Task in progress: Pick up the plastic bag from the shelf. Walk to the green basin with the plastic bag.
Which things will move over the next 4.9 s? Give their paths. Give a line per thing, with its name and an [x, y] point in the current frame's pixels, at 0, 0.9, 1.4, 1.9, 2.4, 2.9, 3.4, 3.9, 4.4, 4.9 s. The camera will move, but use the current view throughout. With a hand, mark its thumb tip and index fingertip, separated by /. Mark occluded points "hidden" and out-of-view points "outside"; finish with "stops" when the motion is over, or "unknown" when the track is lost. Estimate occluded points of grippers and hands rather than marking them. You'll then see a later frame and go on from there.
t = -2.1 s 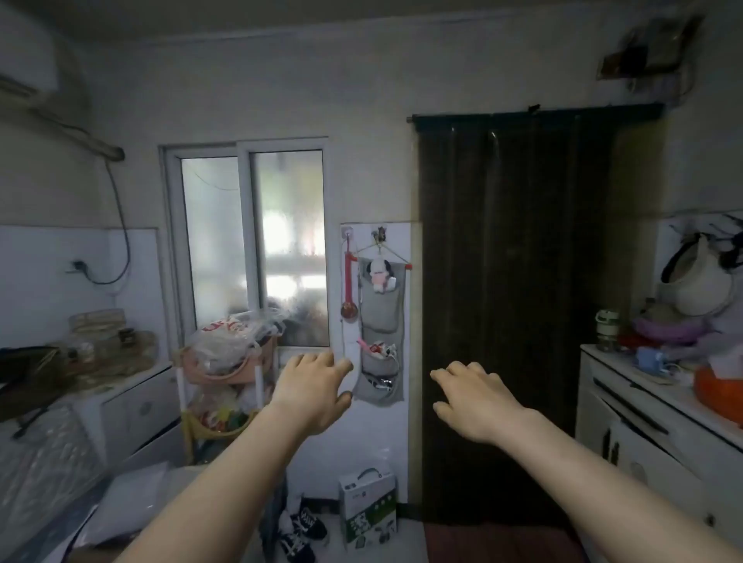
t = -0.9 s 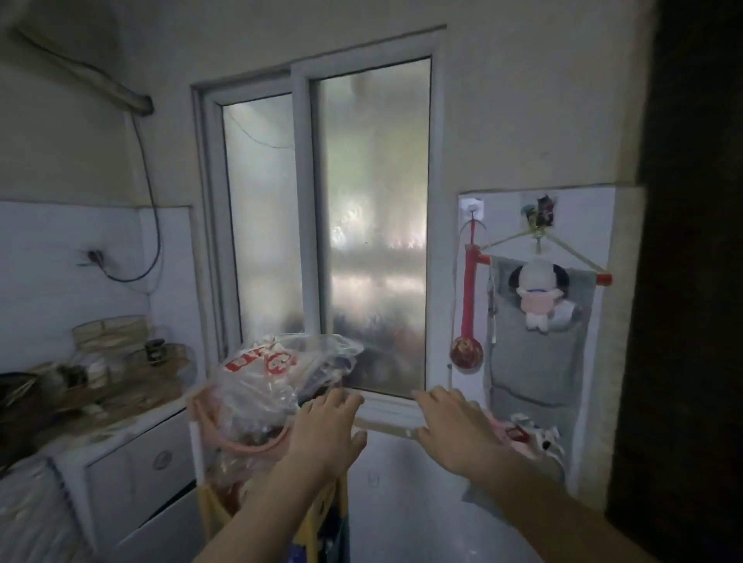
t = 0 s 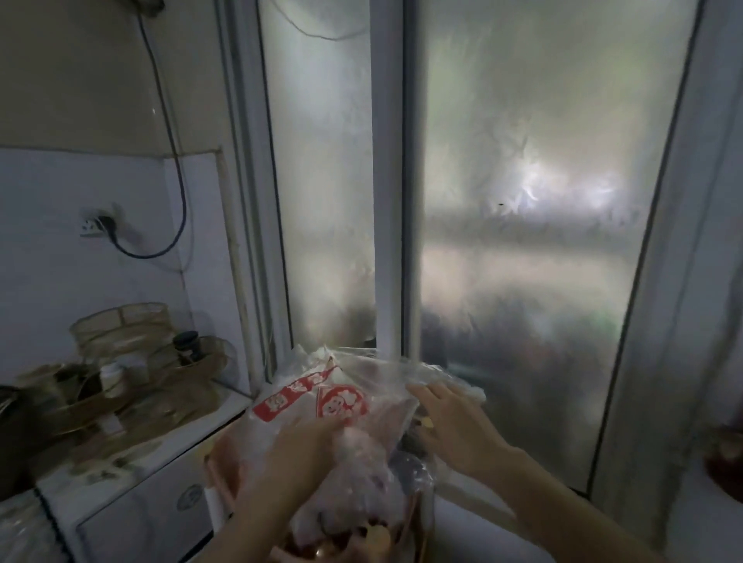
clear plastic bag with red print: [342, 416] [373, 356] [501, 413] hidden hidden hidden hidden hidden hidden hidden
left hand: [332, 437]/[351, 417] [362, 249]/[362, 270] [462, 276]/[494, 232] unknown
right hand: [413, 419]/[403, 379] [448, 298]/[451, 300] [664, 365]/[670, 377] unknown

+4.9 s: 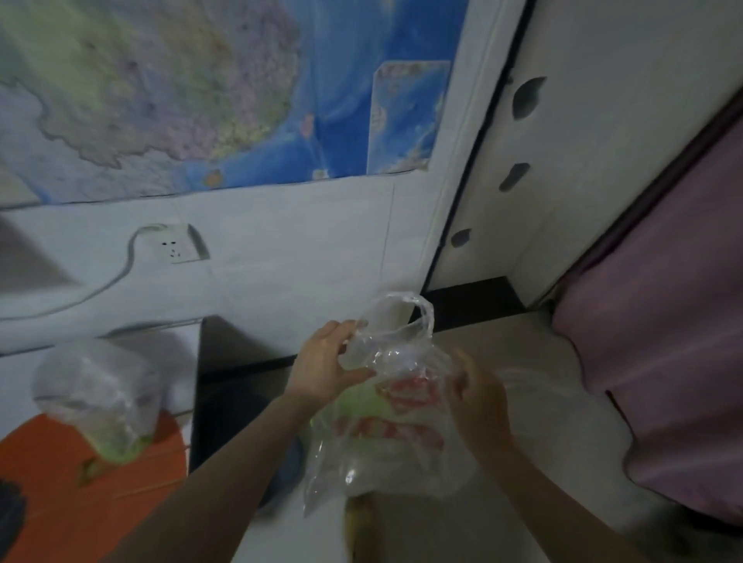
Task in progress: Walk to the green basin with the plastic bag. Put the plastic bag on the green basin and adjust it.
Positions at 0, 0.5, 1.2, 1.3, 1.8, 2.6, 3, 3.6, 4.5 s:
clear plastic bag with red print: [389, 412] [359, 365] [352, 392] [352, 398] [349, 406] [349, 415] [351, 403] [344, 389] [345, 386]
left hand: [376, 372]/[366, 324] [338, 350]/[334, 328] [328, 409]/[323, 387] [321, 421]/[322, 398] [334, 424]/[316, 404] [334, 431]/[318, 409] [320, 416]/[312, 404] [307, 384]/[311, 375] [312, 385]/[300, 382]
right hand: [451, 378]/[452, 357] [396, 347]/[396, 347] [375, 375]/[369, 369] [368, 382]/[358, 373] [356, 404]/[348, 382] [380, 402]/[372, 399] [386, 386]/[381, 383] [374, 359]/[372, 358] [377, 360]/[381, 351]

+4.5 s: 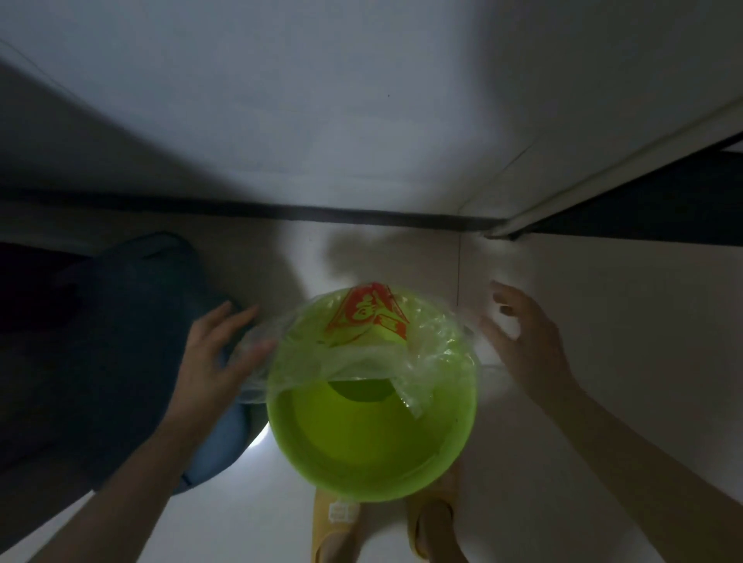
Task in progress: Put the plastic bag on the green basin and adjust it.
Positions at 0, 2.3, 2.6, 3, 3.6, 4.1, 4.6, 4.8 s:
clear plastic bag with red print: [369, 342] [374, 389] [375, 385] [377, 392] [380, 392] [384, 391] [382, 396] [389, 396]
left hand: [277, 334]/[256, 305] [336, 515]/[331, 510] [334, 508]/[332, 502] [304, 497]/[271, 476] [320, 427]/[281, 375] [316, 421]/[278, 356] [318, 426]/[289, 347] [339, 413]/[310, 332]
right hand: [471, 312]/[488, 283] [424, 509]/[425, 505] [420, 501]/[422, 497] [460, 482]/[486, 449] [490, 387]/[495, 388] [485, 384]/[485, 376] [452, 375]/[466, 335] [484, 351]/[475, 348]

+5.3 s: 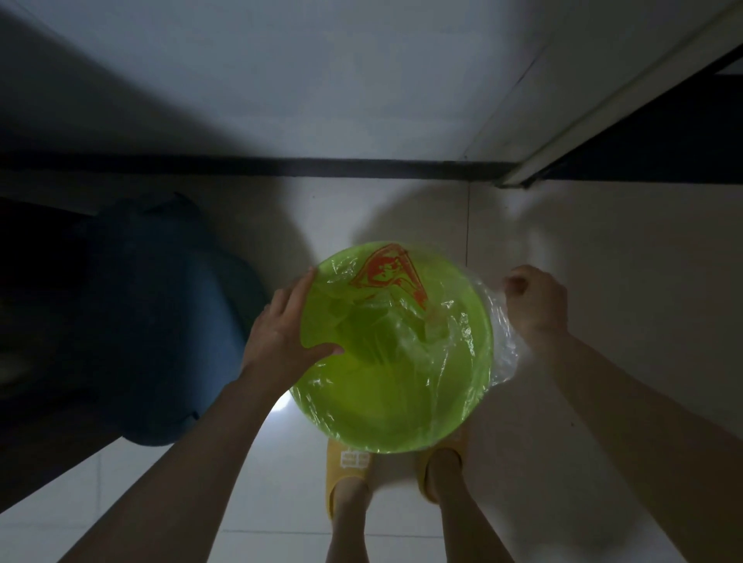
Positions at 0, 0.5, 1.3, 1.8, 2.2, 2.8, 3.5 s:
left hand: [346, 351]/[312, 267] [349, 366]/[303, 270] [321, 325]/[316, 254] [339, 379]/[315, 269] [327, 393]/[313, 278] [325, 428]/[340, 315] [362, 415]/[362, 347]
right hand: [512, 281]/[506, 277] [458, 373]/[496, 309] [498, 353]/[498, 362] [440, 390]/[466, 276] [454, 375]/[495, 280] [436, 417]/[422, 313] [396, 412]/[402, 348]

